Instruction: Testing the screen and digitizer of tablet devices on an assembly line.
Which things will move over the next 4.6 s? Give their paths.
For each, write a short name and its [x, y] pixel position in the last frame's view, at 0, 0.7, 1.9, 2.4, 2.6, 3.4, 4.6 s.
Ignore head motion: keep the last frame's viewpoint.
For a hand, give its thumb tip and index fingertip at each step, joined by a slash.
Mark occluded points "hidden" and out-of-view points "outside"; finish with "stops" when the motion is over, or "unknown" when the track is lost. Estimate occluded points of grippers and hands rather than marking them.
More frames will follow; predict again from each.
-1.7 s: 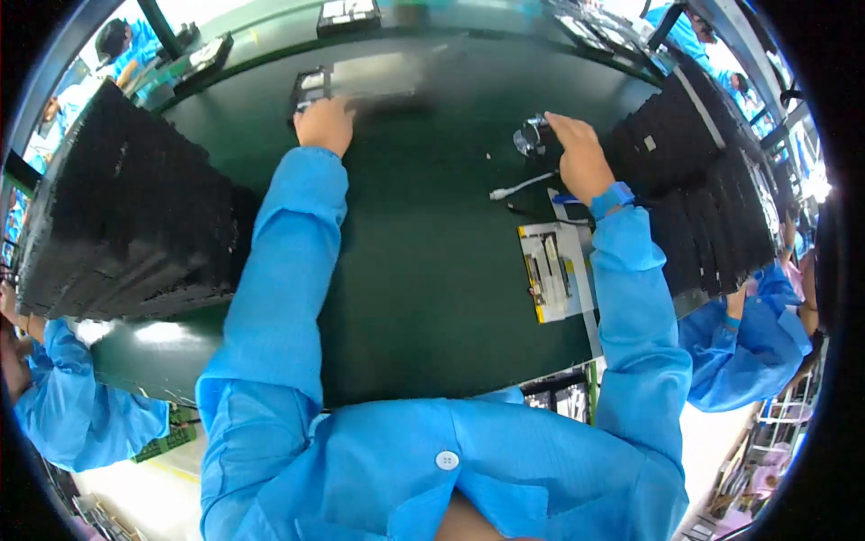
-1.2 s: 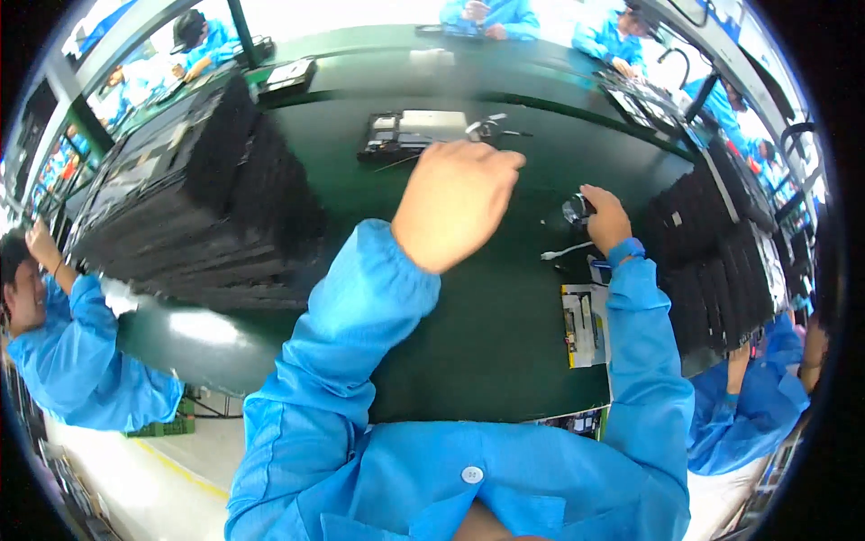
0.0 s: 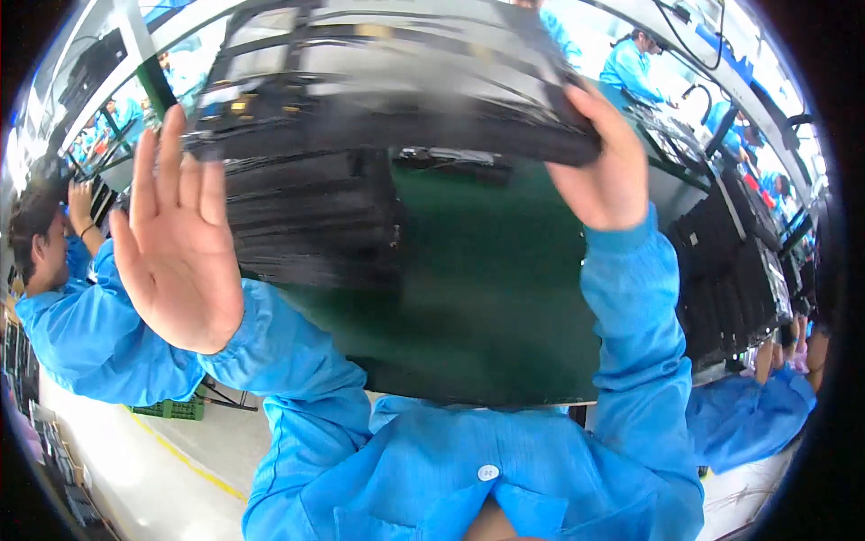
black tablet screen assembly with protective film: [392, 78] [529, 316] [535, 355] [577, 329] [549, 308] [551, 317] [577, 293]
left hand: [104, 227]/[143, 133] [442, 306]/[437, 304] [484, 416]/[490, 408] [432, 342]/[430, 311] [445, 292]/[444, 268] [506, 311]/[500, 292] [588, 326]/[588, 319]
right hand: [583, 90]/[543, 59] [613, 333]/[606, 308] [590, 373]/[575, 341] [670, 304]/[652, 281] [632, 288]/[624, 277] [639, 323]/[631, 317] [608, 315]/[604, 309]

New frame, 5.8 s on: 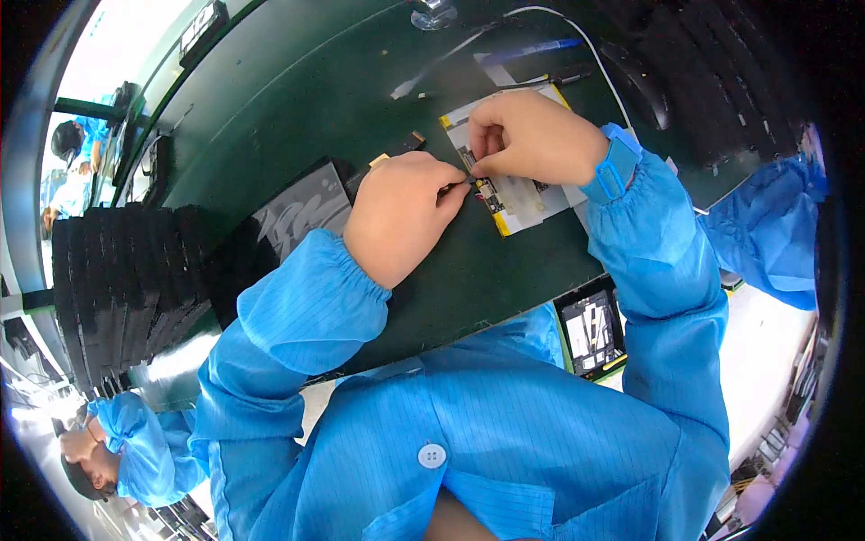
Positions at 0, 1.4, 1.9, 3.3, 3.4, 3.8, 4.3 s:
left hand: [460, 190]/[456, 181] [460, 173]/[456, 153] [458, 181]/[454, 162] stops
right hand: [486, 172]/[487, 156] [464, 143]/[459, 130] [466, 133]/[462, 130] [468, 132]/[463, 130] [466, 134]/[463, 132] [481, 147]/[469, 134] [475, 161]/[470, 141]

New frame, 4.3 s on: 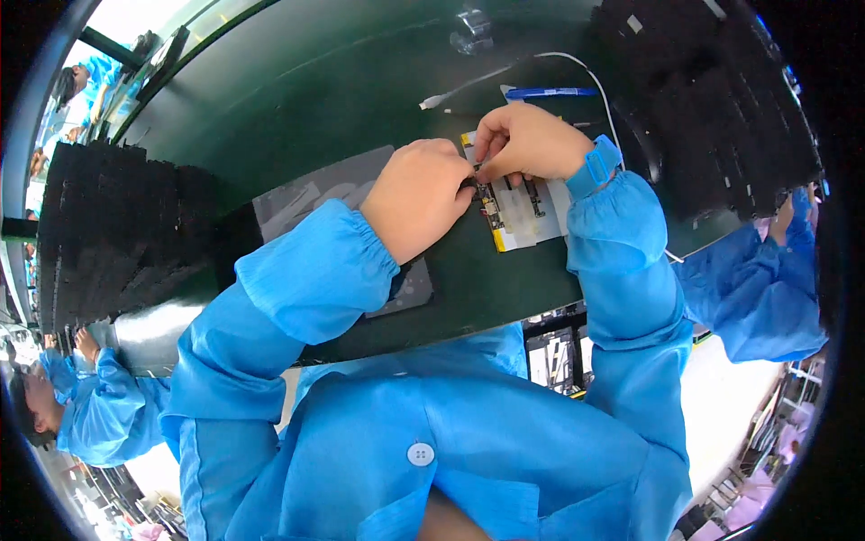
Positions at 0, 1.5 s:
left hand: [467, 190]/[465, 177] [169, 251]/[215, 226]
right hand: [485, 178]/[483, 160] [563, 151]/[535, 125]

